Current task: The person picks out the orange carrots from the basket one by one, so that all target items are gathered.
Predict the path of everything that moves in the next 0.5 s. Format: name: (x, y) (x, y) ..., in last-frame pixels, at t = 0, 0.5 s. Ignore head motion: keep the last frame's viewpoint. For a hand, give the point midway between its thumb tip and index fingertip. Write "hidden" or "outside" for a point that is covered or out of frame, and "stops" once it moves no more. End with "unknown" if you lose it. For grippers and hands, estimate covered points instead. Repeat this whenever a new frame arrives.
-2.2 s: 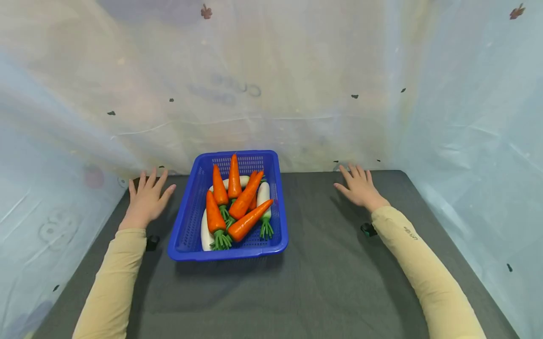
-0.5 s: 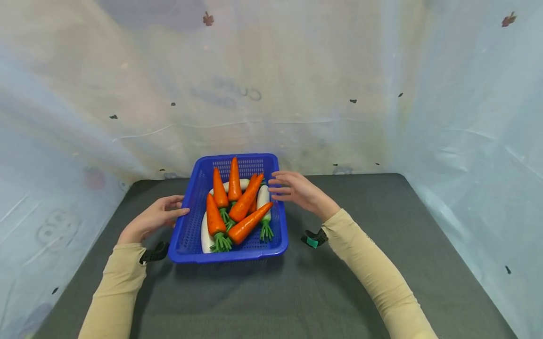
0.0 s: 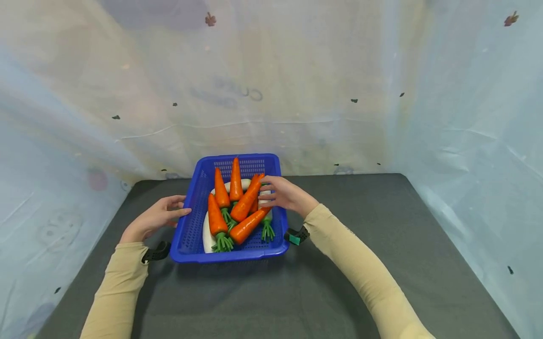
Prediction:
right hand: (257, 180) (247, 185)

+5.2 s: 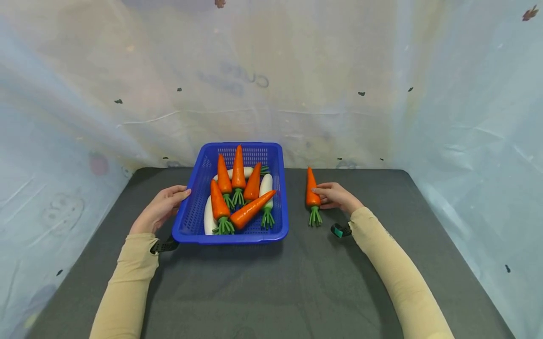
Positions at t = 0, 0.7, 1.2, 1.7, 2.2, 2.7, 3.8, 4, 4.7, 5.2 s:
right hand: (312, 189) (308, 190) (310, 190) (315, 188) (311, 167) (280, 162) (226, 190) (219, 193) (213, 197) (211, 203)

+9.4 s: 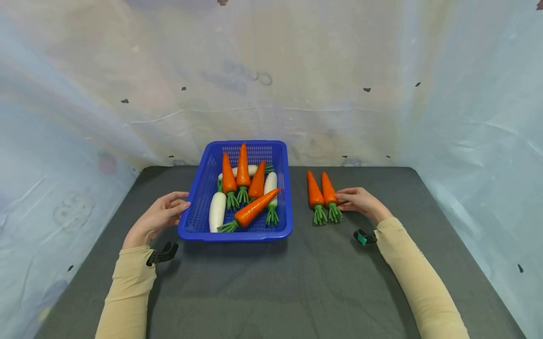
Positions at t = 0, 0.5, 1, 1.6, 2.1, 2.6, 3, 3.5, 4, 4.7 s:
right hand: (334, 195) (340, 186) (328, 173) (291, 175) (261, 190) (252, 199) (251, 198) (249, 198) (248, 196) (249, 192)

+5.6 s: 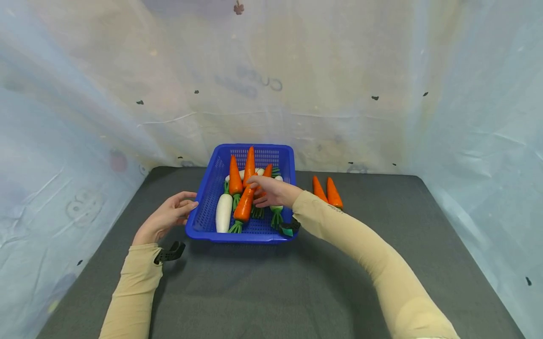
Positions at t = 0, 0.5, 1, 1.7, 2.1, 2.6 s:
orange carrot with green leaves: (246, 202) (244, 202) (240, 200) (236, 199) (236, 198) (247, 177)
right hand: (244, 185) (242, 191) (236, 198) (231, 201) (232, 199) (243, 177)

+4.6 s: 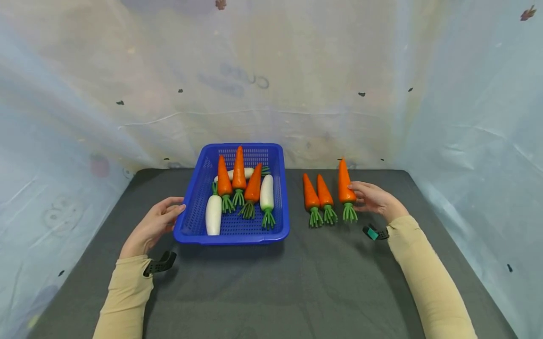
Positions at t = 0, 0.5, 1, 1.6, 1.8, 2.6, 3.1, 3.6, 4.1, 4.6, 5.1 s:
orange carrot with green leaves: (345, 186) (341, 194) stops
right hand: (346, 184) (341, 192) (338, 192) (337, 193) (338, 194) (342, 190) (338, 170) (306, 150) (272, 154) (248, 165) (241, 167)

